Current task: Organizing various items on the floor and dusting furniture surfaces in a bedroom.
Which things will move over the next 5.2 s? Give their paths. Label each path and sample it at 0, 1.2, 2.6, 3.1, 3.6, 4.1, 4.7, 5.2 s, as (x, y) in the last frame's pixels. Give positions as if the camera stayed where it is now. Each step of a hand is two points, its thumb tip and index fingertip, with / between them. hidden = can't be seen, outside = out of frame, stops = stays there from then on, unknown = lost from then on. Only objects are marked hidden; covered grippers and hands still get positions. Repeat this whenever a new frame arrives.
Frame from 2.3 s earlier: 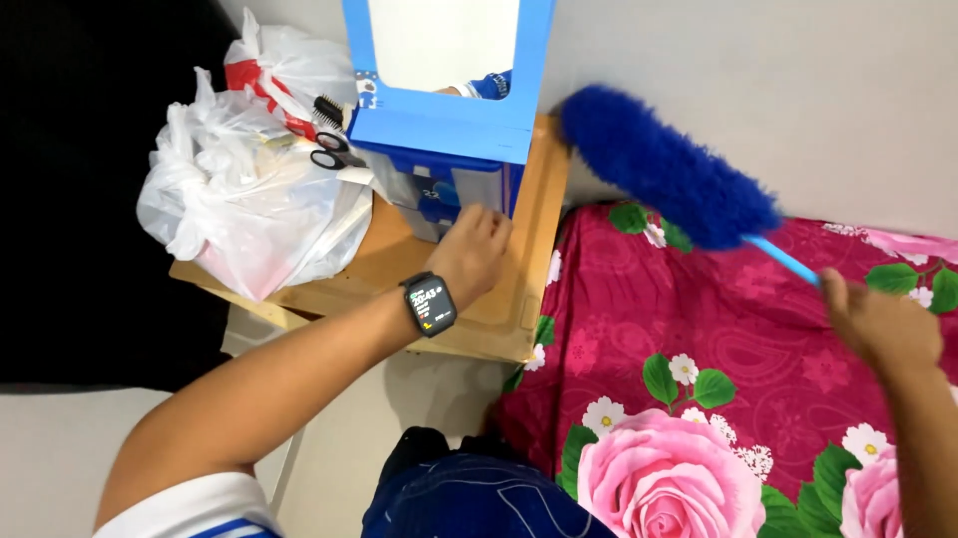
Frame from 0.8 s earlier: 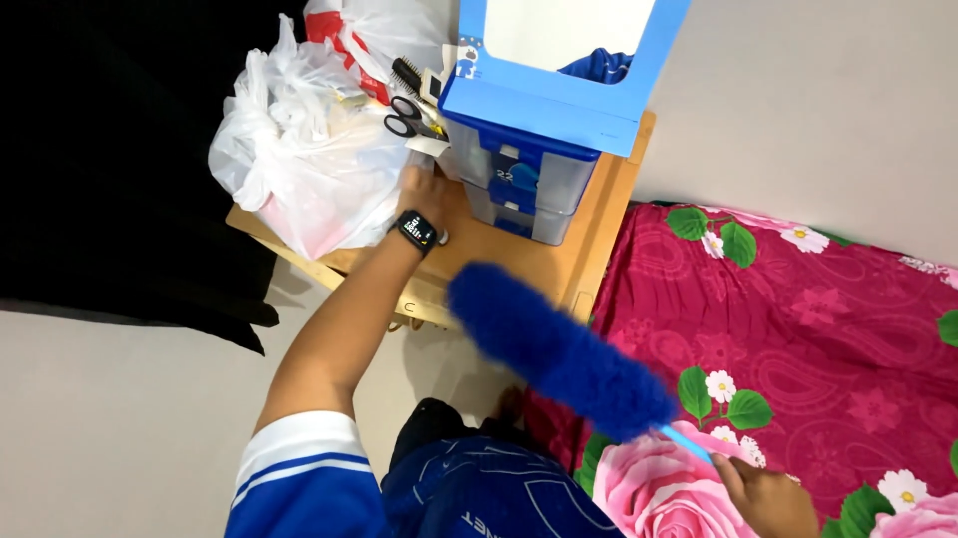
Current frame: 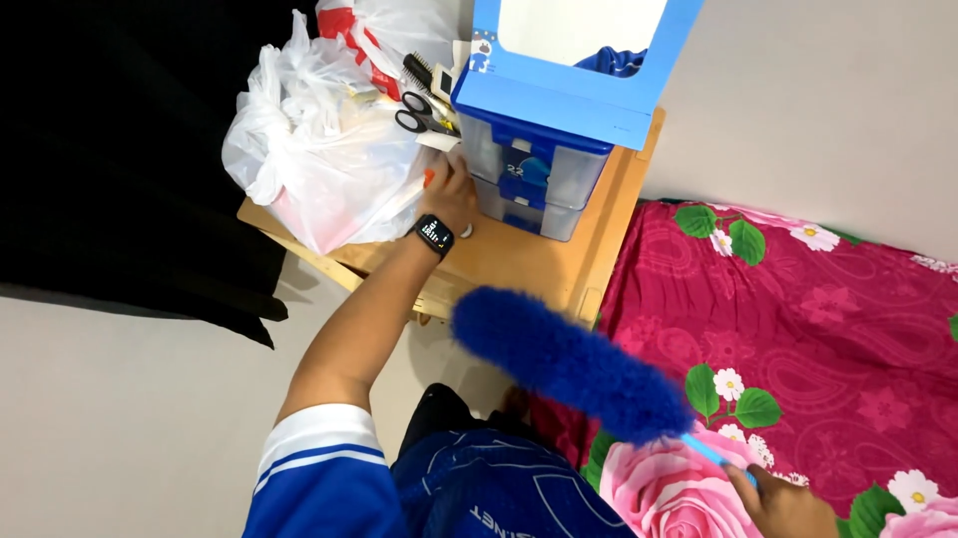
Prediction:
blue fluffy duster: (587, 374) (647, 251) (457, 388) (367, 352) (398, 320) (376, 322) (354, 317) (275, 280)
left hand: (470, 198)/(465, 174) (495, 325)/(509, 277) (305, 477)/(312, 475) outside (300, 520)/(302, 519) (313, 426)/(311, 402) (312, 438)/(313, 414) (308, 438)/(308, 422)
right hand: (727, 472)/(749, 473) (609, 364)/(591, 389) (555, 457)/(590, 446) (458, 387)/(495, 381) (483, 356)/(525, 356) (463, 372)/(503, 366) (449, 396)/(492, 388) (333, 377)/(373, 386)

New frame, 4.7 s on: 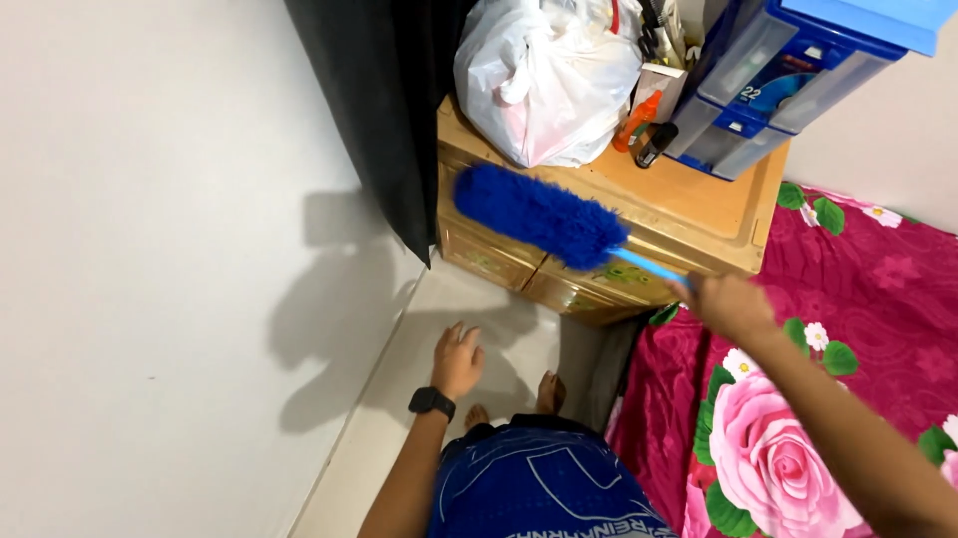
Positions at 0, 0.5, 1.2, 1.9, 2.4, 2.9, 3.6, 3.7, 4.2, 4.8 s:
blue fluffy duster: (554, 223) (491, 179) (501, 240) (531, 231) (527, 262) (656, 273) (637, 263) (670, 275) (621, 291) (554, 283)
left hand: (479, 348)/(477, 327) (479, 346)/(476, 333) (468, 357)/(466, 347) (477, 376)/(475, 366) (497, 360)/(494, 353) (534, 331)/(530, 324) (566, 324)/(562, 317) (566, 322)/(562, 316) (560, 331)/(554, 326) (539, 360)/(533, 354)
right hand: (669, 284)/(696, 284) (544, 271)/(566, 289) (594, 310)/(618, 320) (617, 294)/(640, 296) (590, 295)/(611, 302) (760, 292)/(790, 294) (761, 264)/(791, 260) (766, 263)/(799, 258) (693, 287)/(706, 279) (619, 294)/(624, 294)

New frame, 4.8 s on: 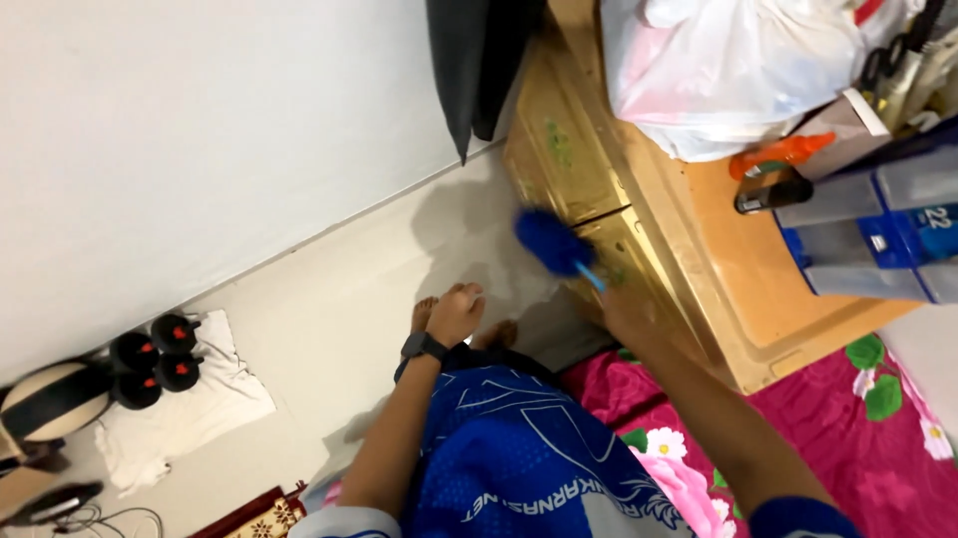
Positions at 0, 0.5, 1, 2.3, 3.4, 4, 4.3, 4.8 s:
blue fluffy duster: (558, 247) (528, 210) (545, 228) (720, 168) outside outside outside outside
left hand: (480, 298)/(481, 290) (464, 291)/(465, 280) (469, 226)/(473, 219) (464, 167)/(474, 162) outside outside outside outside
right hand: (604, 301)/(610, 305) (582, 284)/(589, 286) (574, 358)/(580, 379) (636, 375)/(639, 385) outside outside outside unknown

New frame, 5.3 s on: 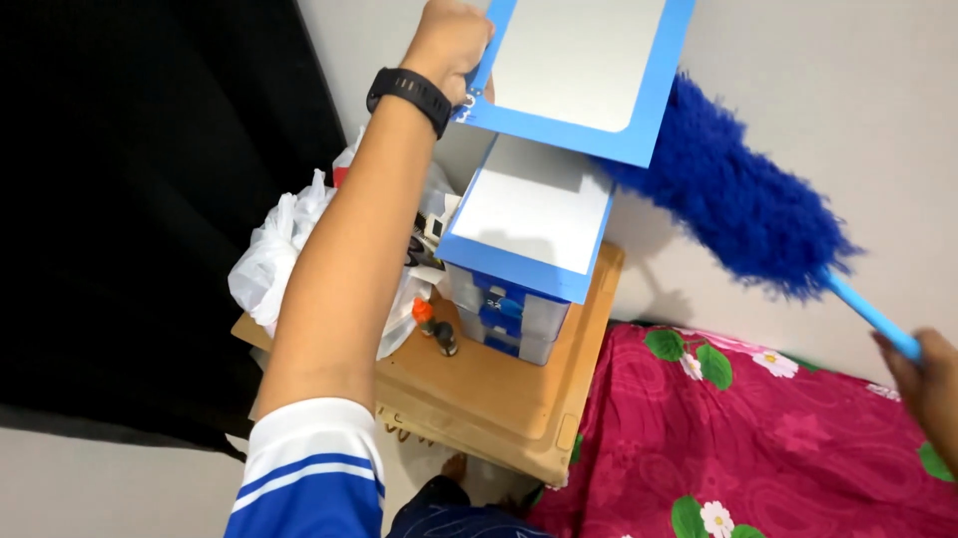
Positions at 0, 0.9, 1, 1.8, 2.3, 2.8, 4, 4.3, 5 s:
blue fluffy duster: (741, 202) (634, 221) (660, 209) (704, 175) (702, 213) (690, 199) (621, 270) (628, 247) (476, 161)
blue-framed mirror: (576, 52) (563, 56) (559, 56) (548, 59) (543, 79) (552, 96) (547, 101) (554, 94) (582, 129)
left hand: (491, 26)/(490, 35) (476, 30)/(489, 33) (476, 30)/(491, 35) (452, 47)/(468, 50) (454, 60)/(468, 59) (460, 67)/(475, 74) (460, 118)/(473, 116) (461, 129)/(471, 130) (360, 153)/(363, 146)
right hand: (888, 336)/(899, 364) (820, 342)/(841, 344) (822, 335)/(844, 341) (876, 296)/(897, 315) (875, 317)/(894, 334) (851, 308)/(875, 332) (847, 366)/(873, 380) (841, 367)/(865, 387) unknown

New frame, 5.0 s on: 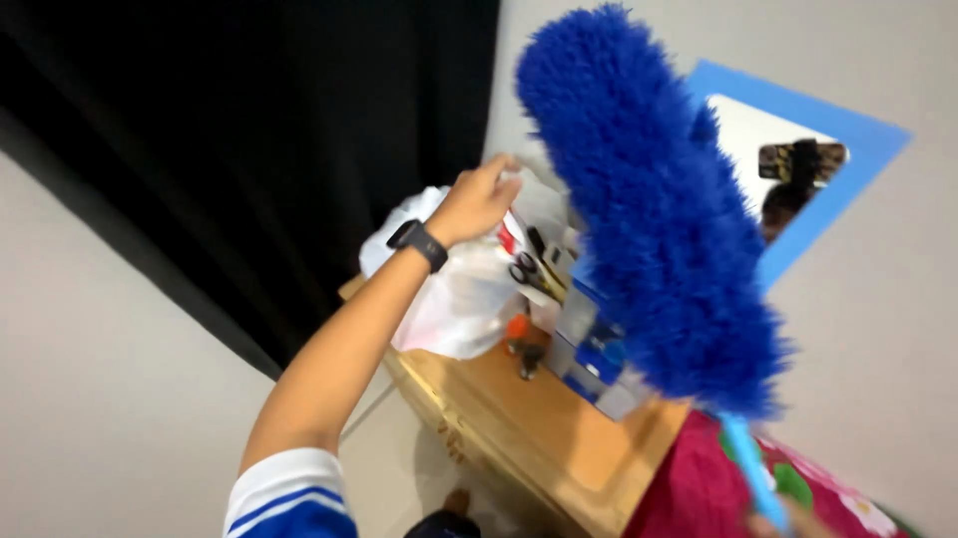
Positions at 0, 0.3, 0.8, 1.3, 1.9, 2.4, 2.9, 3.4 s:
blue fluffy duster: (608, 213) (548, 150) (569, 128) outside (575, 35) outside outside outside
black curtain: (262, 142) (262, 142) (262, 142) (262, 142) (262, 142) (262, 142) (262, 142) outside
left hand: (520, 178)/(520, 172) (405, 141)/(411, 125) (417, 117)/(415, 115) (353, 113)/(352, 84) (356, 2)/outside (321, 26)/outside outside outside

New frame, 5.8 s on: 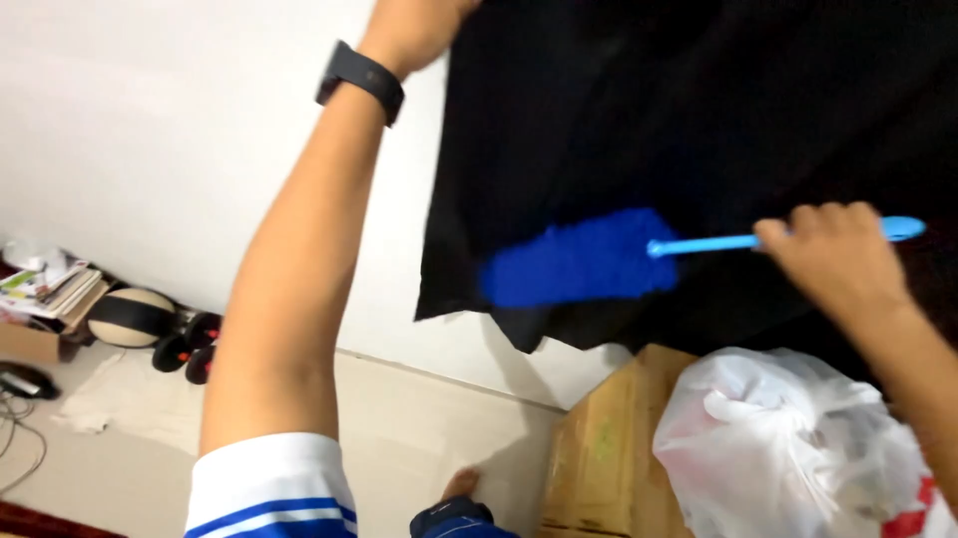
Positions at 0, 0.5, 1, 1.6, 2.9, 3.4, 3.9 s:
blue fluffy duster: (606, 257) (411, 202) (267, 111) (200, 231) hidden hidden outside
right hand: (768, 249)/(796, 245) (549, 225)/(578, 215) (398, 182)/(416, 176) (234, 194)/(245, 187) unknown

